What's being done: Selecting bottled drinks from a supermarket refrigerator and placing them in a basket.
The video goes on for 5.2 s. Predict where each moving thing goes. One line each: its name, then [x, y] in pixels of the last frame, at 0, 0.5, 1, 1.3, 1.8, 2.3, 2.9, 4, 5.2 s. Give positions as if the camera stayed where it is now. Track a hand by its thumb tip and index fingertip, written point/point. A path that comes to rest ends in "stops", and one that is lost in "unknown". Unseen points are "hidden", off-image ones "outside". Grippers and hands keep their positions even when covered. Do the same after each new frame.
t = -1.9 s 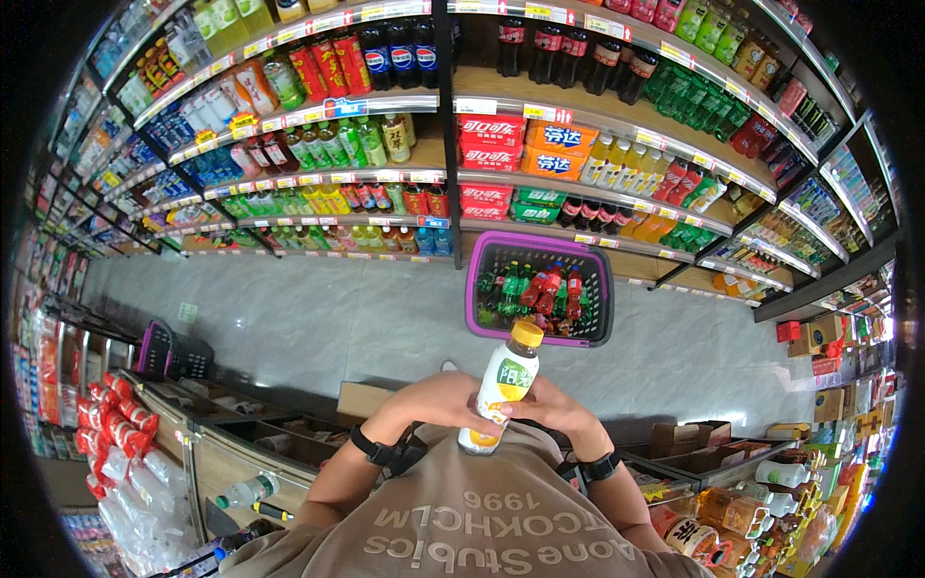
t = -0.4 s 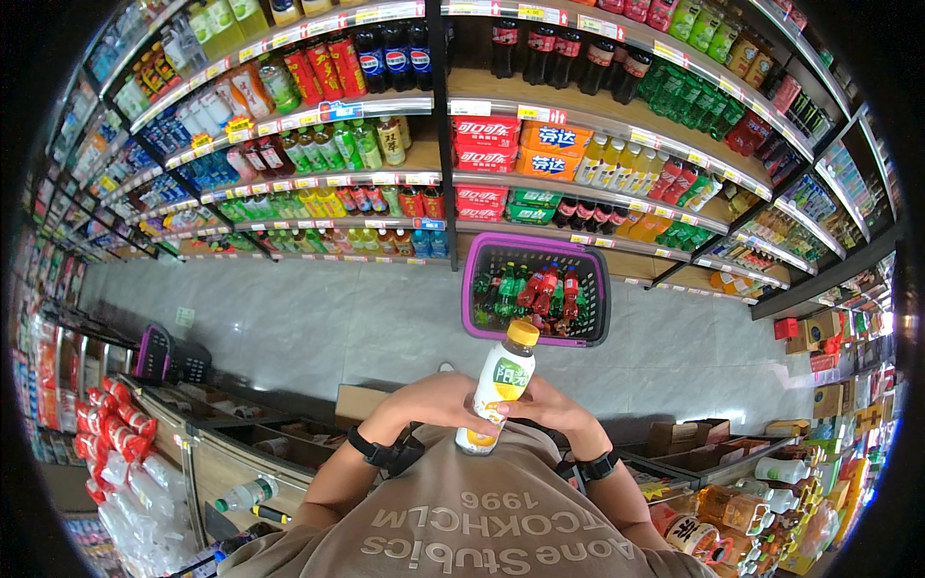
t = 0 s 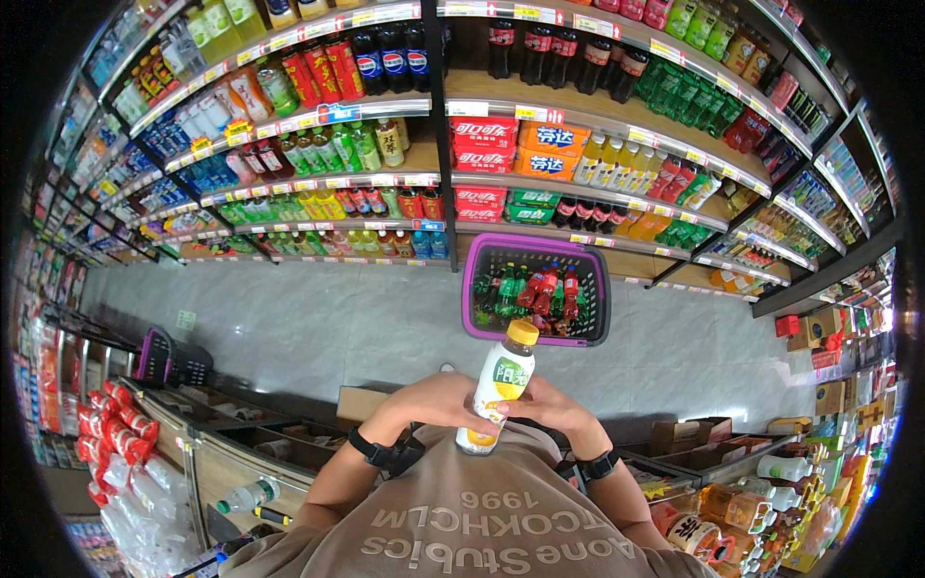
right hand: [496, 405]/[485, 384] [498, 403]/[484, 379] [500, 403]/[486, 377] [500, 403]/[486, 377] [499, 402]/[486, 378] [499, 403]/[486, 380] [500, 411]/[485, 374] [493, 426]/[478, 387] [493, 426]/[481, 387]

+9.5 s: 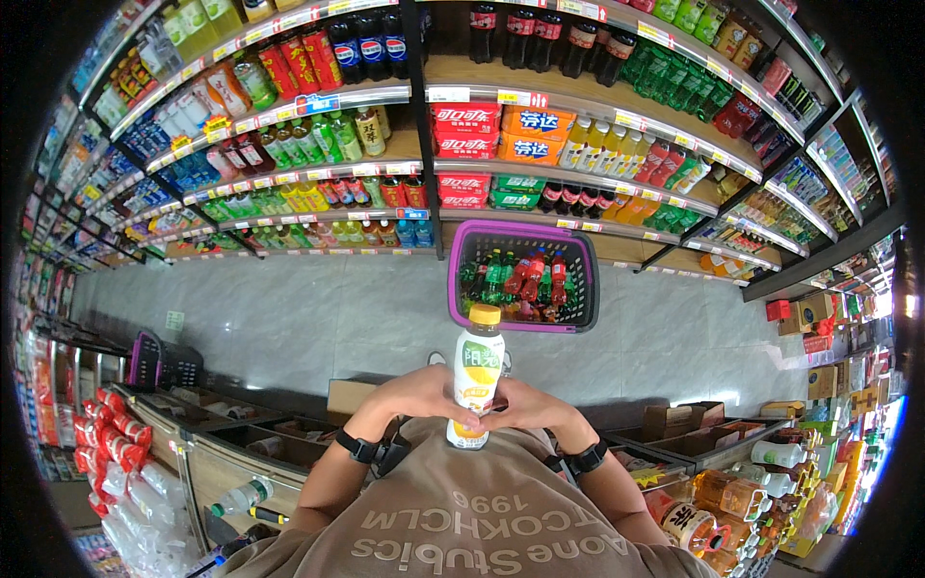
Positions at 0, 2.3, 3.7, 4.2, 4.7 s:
right hand: [474, 426]/[460, 386] outside [492, 416]/[493, 419] [506, 401]/[516, 418] [494, 403]/[503, 407]

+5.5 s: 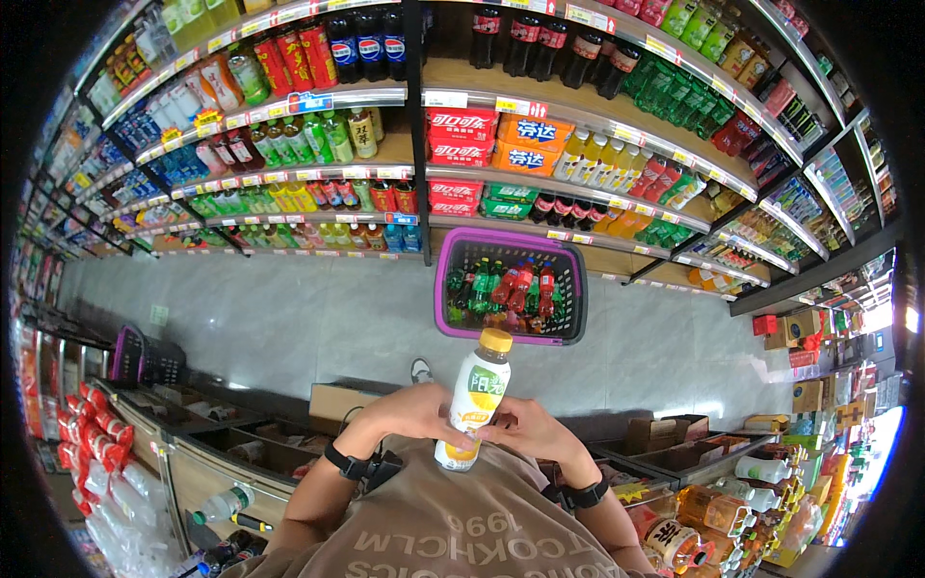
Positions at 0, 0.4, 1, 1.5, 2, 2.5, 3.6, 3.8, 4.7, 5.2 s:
white drink bottle with yellow cap: [477, 399] [477, 399] [473, 399] [474, 398] [473, 397] [472, 398] [471, 399] [473, 397] [447, 372] [481, 392]
left hand: [466, 443]/[466, 418] [467, 445]/[471, 421] [462, 444]/[466, 420] [468, 442]/[469, 421] [468, 440]/[468, 419] [468, 442]/[470, 419] [466, 443]/[471, 417] [469, 443]/[472, 417] [461, 418]/[462, 388] [471, 430]/[470, 423]
right hand: [479, 427]/[475, 407] [479, 428]/[477, 408] [477, 428]/[474, 408] [477, 426]/[474, 408] [477, 425]/[475, 407] [476, 426]/[474, 408] [477, 426]/[473, 405] [478, 425]/[474, 404] [473, 435]/[471, 371] [499, 445]/[482, 399]

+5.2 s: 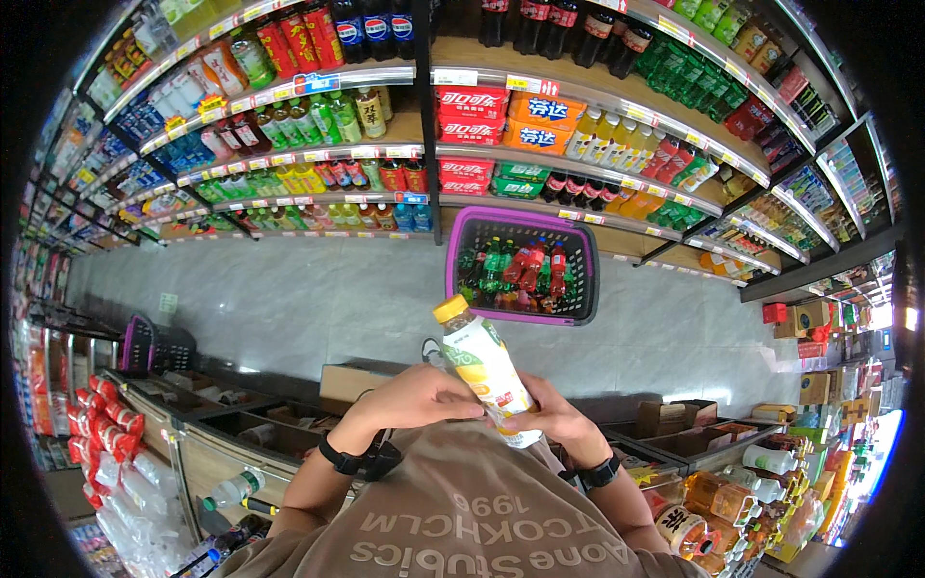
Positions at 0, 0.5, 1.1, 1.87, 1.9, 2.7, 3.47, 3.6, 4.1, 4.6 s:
white drink bottle with yellow cap: [486, 370] [486, 386] [492, 381] [489, 382] [489, 381] [494, 378] [475, 358] [462, 355] [407, 332] [477, 320]
left hand: [475, 409]/[475, 402] [475, 399]/[473, 388] [473, 406]/[475, 390] [470, 411]/[471, 399] [470, 411]/[471, 398] [475, 406]/[483, 392] [473, 398]/[475, 371] [468, 390]/[475, 362] [420, 341]/[426, 318] [441, 362]/[459, 320]
right hand: [504, 425]/[487, 377] [492, 449]/[473, 403] [493, 441]/[473, 396] [485, 440]/[469, 394] [485, 440]/[470, 393] [487, 435]/[478, 390] [490, 422]/[481, 361] [486, 429]/[476, 356] [491, 406]/[463, 358] [489, 384]/[479, 332]

